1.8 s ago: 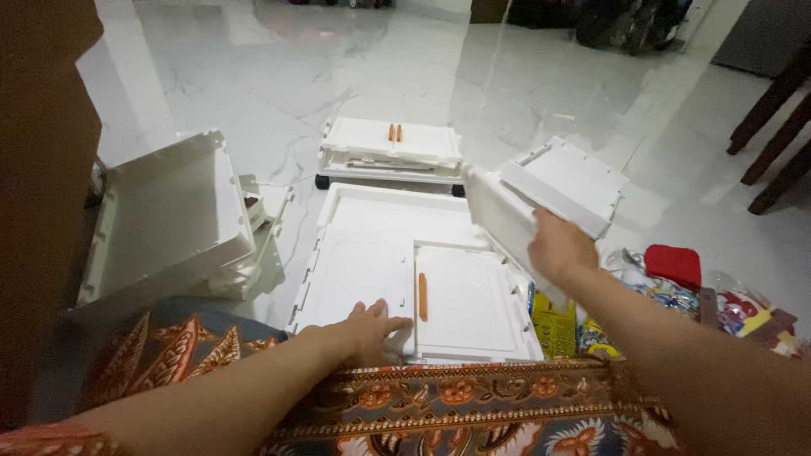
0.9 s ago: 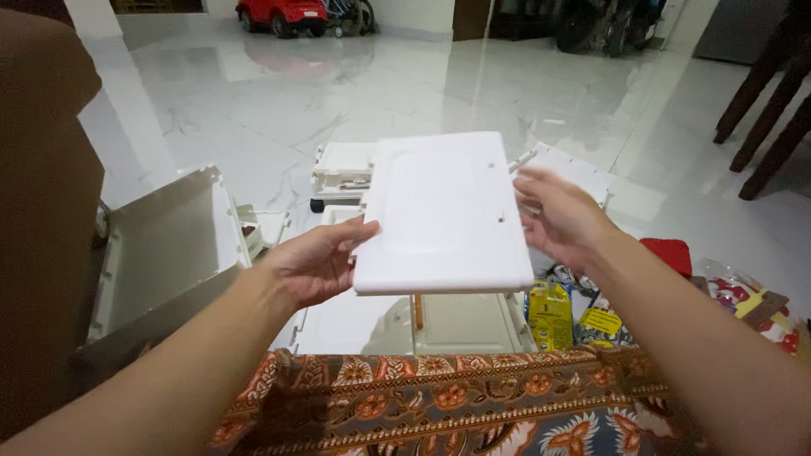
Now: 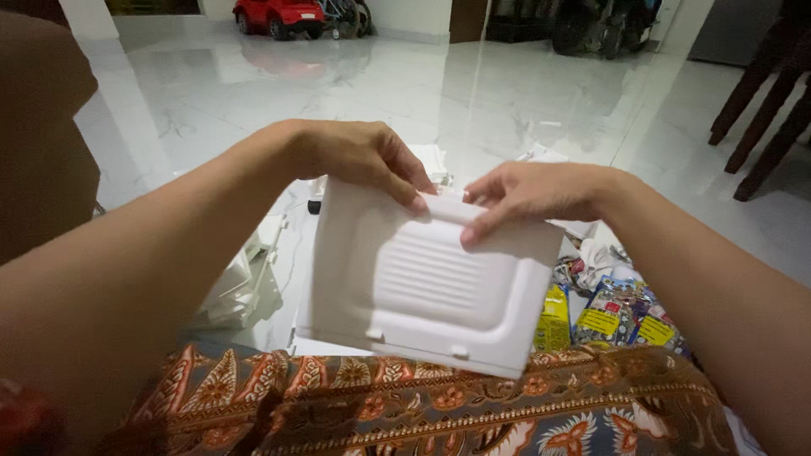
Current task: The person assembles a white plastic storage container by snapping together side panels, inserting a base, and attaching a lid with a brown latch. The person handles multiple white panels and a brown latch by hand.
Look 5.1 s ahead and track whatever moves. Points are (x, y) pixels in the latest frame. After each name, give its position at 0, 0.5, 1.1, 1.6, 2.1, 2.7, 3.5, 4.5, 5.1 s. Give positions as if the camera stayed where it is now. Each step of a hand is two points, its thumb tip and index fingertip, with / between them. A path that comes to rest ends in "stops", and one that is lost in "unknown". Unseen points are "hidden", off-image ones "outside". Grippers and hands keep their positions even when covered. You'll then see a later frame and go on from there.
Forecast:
white ribbed side panel: (428, 276) (459, 175) (462, 286) (467, 300) (467, 300) (515, 230) (527, 267) (522, 266) (524, 243)
white ribbed side panel: (343, 303) (343, 303) (343, 303) (343, 303) (343, 303) (343, 303) (343, 303) (308, 261) (269, 263)
left hand: (413, 207)/(422, 196) (413, 181)/(419, 213) (445, 291)/(437, 307) (449, 304)/(437, 317) (454, 305)/(440, 307) (577, 292)/(527, 262) (406, 347)/(401, 284) (305, 255)/(312, 215) (252, 262)/(271, 213)
right hand: (463, 243)/(465, 226) (504, 177)/(493, 187) (534, 320)/(530, 326) (531, 321)/(523, 327) (531, 309)/(529, 318) (526, 238)/(539, 212) (539, 269)/(531, 226) (510, 226)/(504, 199) (418, 284)/(424, 291)

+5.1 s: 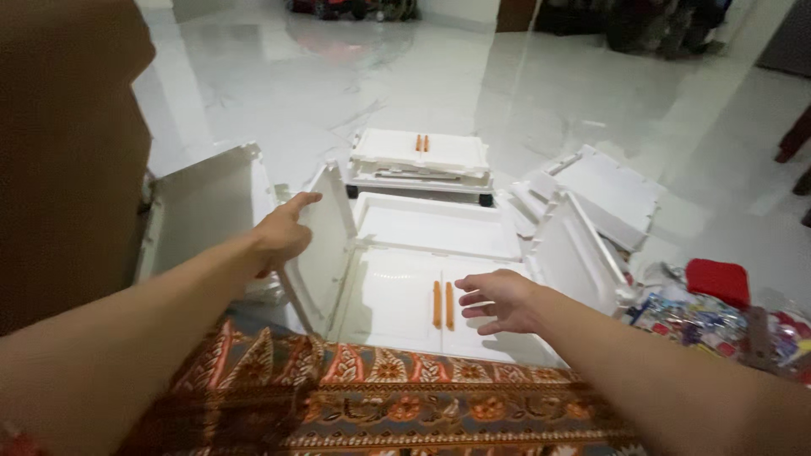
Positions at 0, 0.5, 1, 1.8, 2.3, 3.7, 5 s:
white ribbed side panel: (574, 257) (574, 257) (574, 257) (574, 257) (574, 257) (603, 265) (604, 255)
white ribbed side panel: (319, 247) (327, 243) (328, 245) (335, 246) (363, 201) stops
white double-door panel with brown handles: (444, 304) (448, 298) (454, 296) (462, 304) (461, 303) (457, 316) (456, 316)
left hand: (295, 242)/(317, 194) (304, 231)/(323, 186) (309, 232)/(329, 185) (358, 206)/(356, 207) (401, 248)/(392, 235) (604, 296)/(591, 285) (625, 338)/(599, 307)
right hand: (459, 283)/(462, 290) (449, 290)/(452, 302) (461, 295)/(460, 300) (473, 314)/(463, 317) (510, 304)/(502, 307) (623, 248)/(602, 261) (603, 354)/(596, 349)

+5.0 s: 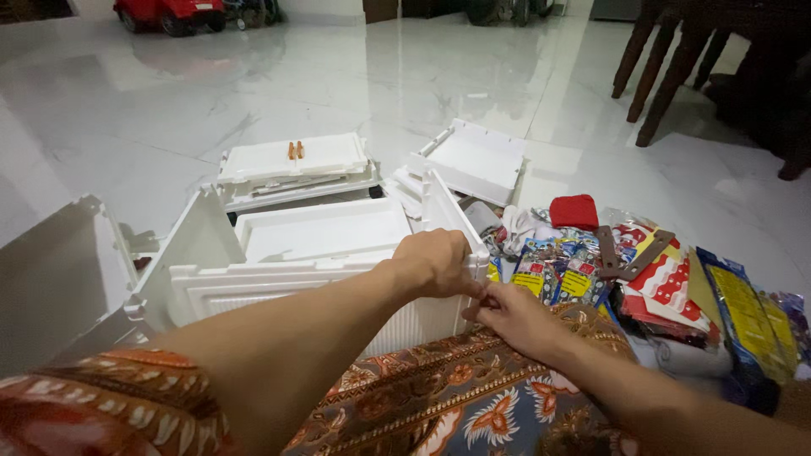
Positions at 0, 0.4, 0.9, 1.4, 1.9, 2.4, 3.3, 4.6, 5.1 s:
white ribbed side panel: (450, 225) (451, 226) (451, 221) (448, 225) (439, 216) (401, 212) stops
white ribbed side panel: (188, 251) (188, 251) (188, 251) (188, 251) (188, 251) (160, 284) (157, 283) (172, 282) (176, 282)
white double-door panel with brown handles: (332, 324) (332, 324) (332, 325) (337, 335) (328, 327) (328, 321) (340, 313) (339, 310) (342, 305)
left hand: (476, 296)/(455, 274) (472, 302)/(451, 285) (468, 251)/(463, 283) (465, 277)/(467, 291) (452, 258)/(450, 265) (182, 201)/(181, 192) (145, 270)/(170, 309) (157, 252)/(176, 288) (169, 249)/(193, 288)
right hand: (472, 313)/(468, 311) (470, 328)/(461, 312) (460, 343)/(460, 325) (457, 344)/(452, 321) (456, 329)/(455, 310) (498, 229)/(505, 193) (199, 312)/(200, 273) (207, 325)/(191, 287) (208, 311)/(215, 284)

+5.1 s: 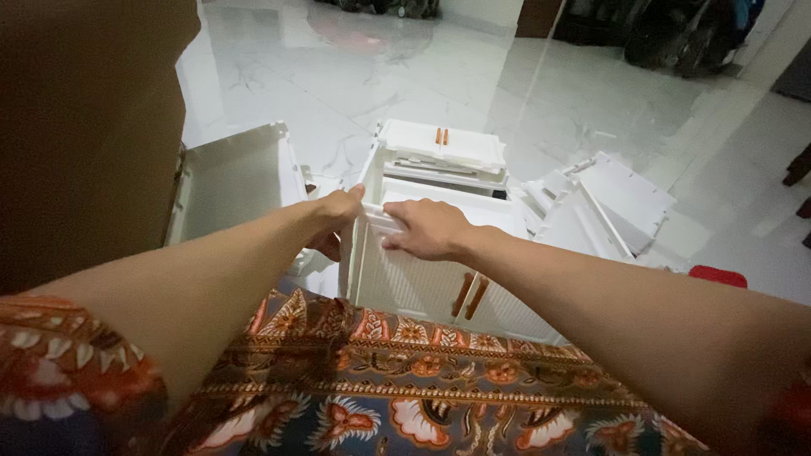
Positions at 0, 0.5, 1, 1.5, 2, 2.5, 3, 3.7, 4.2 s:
left hand: (361, 188)/(356, 225) (364, 189)/(362, 231) (351, 190)/(358, 228) (352, 254)/(356, 252) (346, 250)/(350, 247) (348, 250)/(351, 246) (354, 246)/(353, 239) (362, 263)/(342, 266) (353, 223)/(348, 238)
right hand: (386, 246)/(391, 228) (387, 247)/(386, 221) (384, 253)/(379, 242) (378, 242)/(380, 230) (368, 246)/(366, 237) (372, 248)/(367, 241) (359, 253)/(361, 244) (367, 260)/(374, 259) (365, 251)/(368, 251)

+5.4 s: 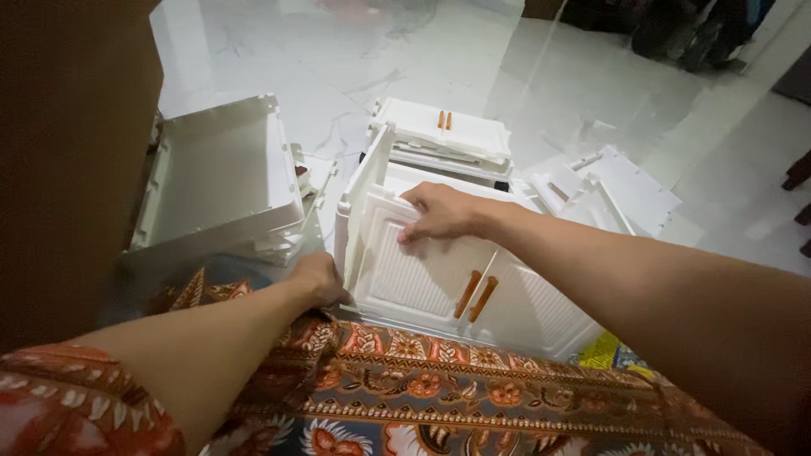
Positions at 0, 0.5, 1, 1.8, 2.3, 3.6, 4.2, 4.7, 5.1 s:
white ribbed side panel: (596, 213) (596, 213) (596, 213) (596, 213) (737, 247) (731, 252) outside (798, 263) outside
white ribbed side panel: (361, 203) (360, 200) (371, 171) stops
white double-door panel with brown handles: (478, 285) (478, 283) (477, 285) (484, 291) (480, 291) (478, 294) (478, 291) (493, 298) (492, 297)
left hand: (349, 303)/(333, 291) (343, 300)/(335, 291) (366, 336)/(354, 331) (524, 236)/(514, 209) (631, 288)/(610, 266) (634, 295)/(626, 289) (624, 290)/(615, 283) (658, 288)/(613, 291) (655, 288)/(610, 286)
right hand: (400, 242)/(397, 229) (405, 238)/(412, 208) (440, 256)/(442, 217) (586, 259)/(567, 247) (637, 251)/(636, 288) (638, 257)/(612, 273) (657, 267)/(641, 246) (619, 318)/(627, 298) (639, 325)/(654, 277)

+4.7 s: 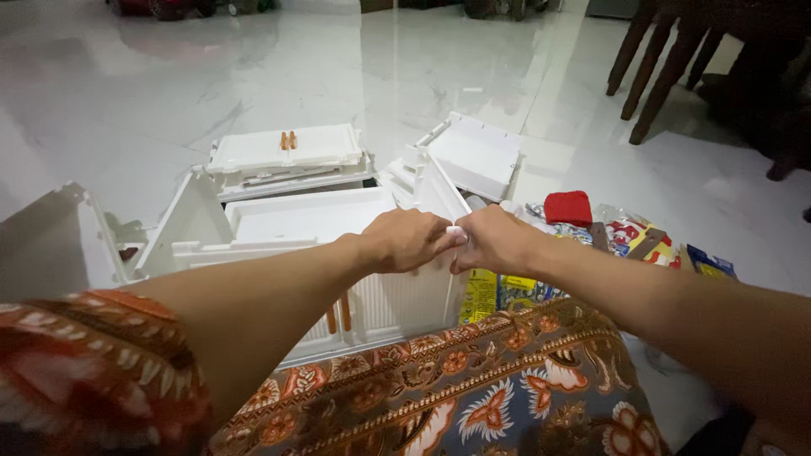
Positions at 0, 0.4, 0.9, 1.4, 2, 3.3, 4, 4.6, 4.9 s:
white ribbed side panel: (440, 205) (443, 202) (443, 199) (441, 198) (442, 197) (442, 193) (451, 198) (436, 229) (436, 226)
white double-door panel with brown handles: (337, 304) (338, 302) (339, 300) (337, 299) (338, 298) (343, 299) (353, 299) (327, 307) (323, 299)
left hand: (465, 237)/(443, 250) (464, 237)/(441, 247) (465, 235)/(437, 253) (462, 235)/(454, 234) (465, 254)/(455, 251) (478, 248)/(468, 243) (469, 245)/(460, 246) (407, 260)/(397, 228) (330, 281)/(323, 244)
right hand: (457, 272)/(462, 250) (470, 272)/(467, 226) (462, 269)/(469, 235) (470, 257)/(466, 217) (462, 219)/(464, 243) (465, 213)/(459, 231) (476, 216)/(477, 241) (452, 216)/(449, 222) (456, 214)/(460, 232)

